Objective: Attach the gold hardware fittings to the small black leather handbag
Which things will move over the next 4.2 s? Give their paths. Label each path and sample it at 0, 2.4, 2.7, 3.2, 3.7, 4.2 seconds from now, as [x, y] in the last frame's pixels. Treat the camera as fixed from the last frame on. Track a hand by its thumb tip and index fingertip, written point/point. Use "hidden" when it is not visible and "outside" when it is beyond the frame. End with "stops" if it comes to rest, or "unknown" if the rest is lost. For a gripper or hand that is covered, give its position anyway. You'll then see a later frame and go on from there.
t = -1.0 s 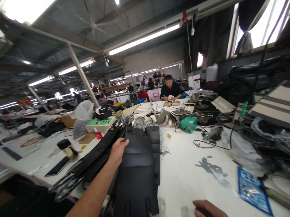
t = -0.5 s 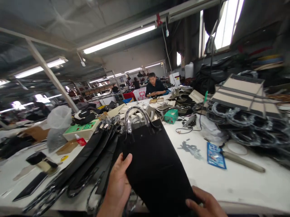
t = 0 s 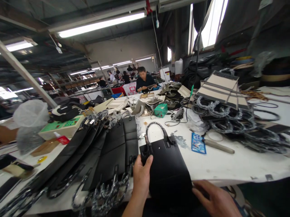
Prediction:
small black leather handbag: [167, 169] [164, 154] [166, 162] [167, 167] [162, 169] [162, 169]
small gold strap fitting: hidden [147, 120] [150, 125] [159, 145] [155, 150] [155, 152]
left hand: [151, 156]/[149, 152] [150, 149]/[155, 155] [149, 148]/[155, 150] [149, 150]/[155, 151] [147, 151]/[153, 151] [148, 152]/[155, 154]
right hand: [195, 191]/[192, 187] [146, 121]/[148, 122] [150, 127]/[151, 124] [158, 146]/[160, 144] [156, 152]/[157, 152] [155, 153]/[157, 153]

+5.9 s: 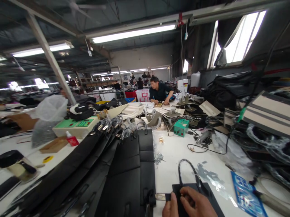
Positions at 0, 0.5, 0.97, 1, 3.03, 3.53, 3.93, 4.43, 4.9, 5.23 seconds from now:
small black leather handbag: hidden hidden [193, 210] [194, 214] hidden hidden hidden outside stops
small gold strap fitting: [182, 195] hidden hidden hidden hidden hidden hidden [183, 203] stops
small gold strap fitting: hidden hidden hidden hidden hidden [164, 136] [184, 142] [210, 184] [209, 183] [217, 194]

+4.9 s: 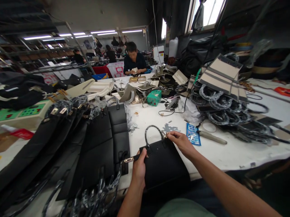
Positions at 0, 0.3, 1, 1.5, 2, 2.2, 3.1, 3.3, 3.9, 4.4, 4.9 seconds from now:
small black leather handbag: [164, 164] [165, 165] [165, 164] [165, 164] [164, 163] [164, 163] [166, 170] [166, 172] stops
small gold strap fitting: [147, 156] [147, 154] [150, 155] [150, 155] [150, 153] [150, 154] hidden hidden hidden [149, 167] [149, 168]
small gold strap fitting: [166, 136] [169, 141] [173, 145] [171, 146] [171, 144] [171, 144] [170, 147] [171, 149] [172, 151] [172, 151] [174, 153]
left hand: [145, 149]/[148, 148] [146, 149]/[148, 148] [148, 149]/[149, 147] [148, 149]/[150, 148] [147, 150]/[149, 149] [148, 150]/[149, 149] [167, 153]/[162, 144] [167, 155]/[162, 149] [168, 154]/[167, 153] [167, 156]/[168, 153] [169, 157]/[170, 154]
right hand: [168, 135]/[167, 138] [170, 140]/[172, 144] [175, 147]/[173, 147] [173, 147]/[172, 148] [172, 147]/[170, 145] [172, 147]/[169, 146] [172, 149]/[170, 148] [173, 152]/[170, 149] [175, 154]/[171, 151] [175, 155]/[172, 152] [176, 156]/[173, 153]

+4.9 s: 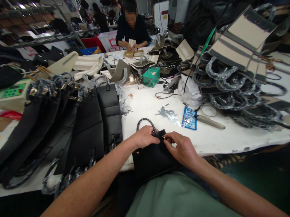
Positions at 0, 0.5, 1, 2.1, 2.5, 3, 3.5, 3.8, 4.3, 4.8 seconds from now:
small black leather handbag: [154, 157] [154, 159] [154, 159] [155, 160] [155, 154] [156, 152] [156, 152] [156, 151] [155, 151] [153, 152]
small gold strap fitting: [137, 152] [137, 154] hidden hidden hidden hidden hidden [140, 142] stops
left hand: [159, 142]/[161, 139] [159, 144]/[161, 140] [160, 143]/[162, 140] [161, 146]/[164, 144] [159, 143]/[164, 139] [151, 133]/[155, 130] [143, 143]/[136, 133] [136, 139]/[133, 134] [135, 141]/[133, 135] [133, 141]/[132, 135]
right hand: [167, 141]/[164, 139] [166, 144]/[164, 142] [166, 143]/[164, 139] [167, 145]/[164, 144] [164, 143]/[166, 132] [162, 136]/[169, 139] [163, 136]/[168, 139] [166, 134]/[168, 139] [165, 134]/[167, 140] [164, 134]/[165, 139]

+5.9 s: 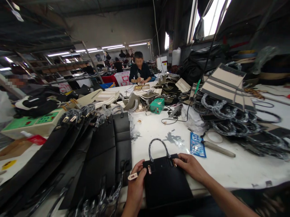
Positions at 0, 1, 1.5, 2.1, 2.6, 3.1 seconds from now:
small black leather handbag: [166, 181] [167, 180] [167, 180] [164, 170] [167, 171] [165, 187]
small gold strap fitting: [150, 169] [151, 170] [150, 168] [149, 164] [149, 161] hidden
small gold strap fitting: [174, 164] [176, 164] [175, 162] [170, 153] [169, 153] hidden
small gold clasp piece: hidden hidden hidden [164, 121] [162, 126] [157, 162]
left hand: [146, 167]/[144, 161] [146, 167]/[145, 161] [146, 166]/[143, 160] [148, 157]/[143, 150] [164, 169]/[166, 168] [157, 165]/[158, 160]
right hand: [175, 159]/[177, 166] [187, 153]/[179, 160] [179, 149]/[175, 148] [165, 122]/[165, 122] [163, 127]/[163, 128] [161, 166]/[158, 166]

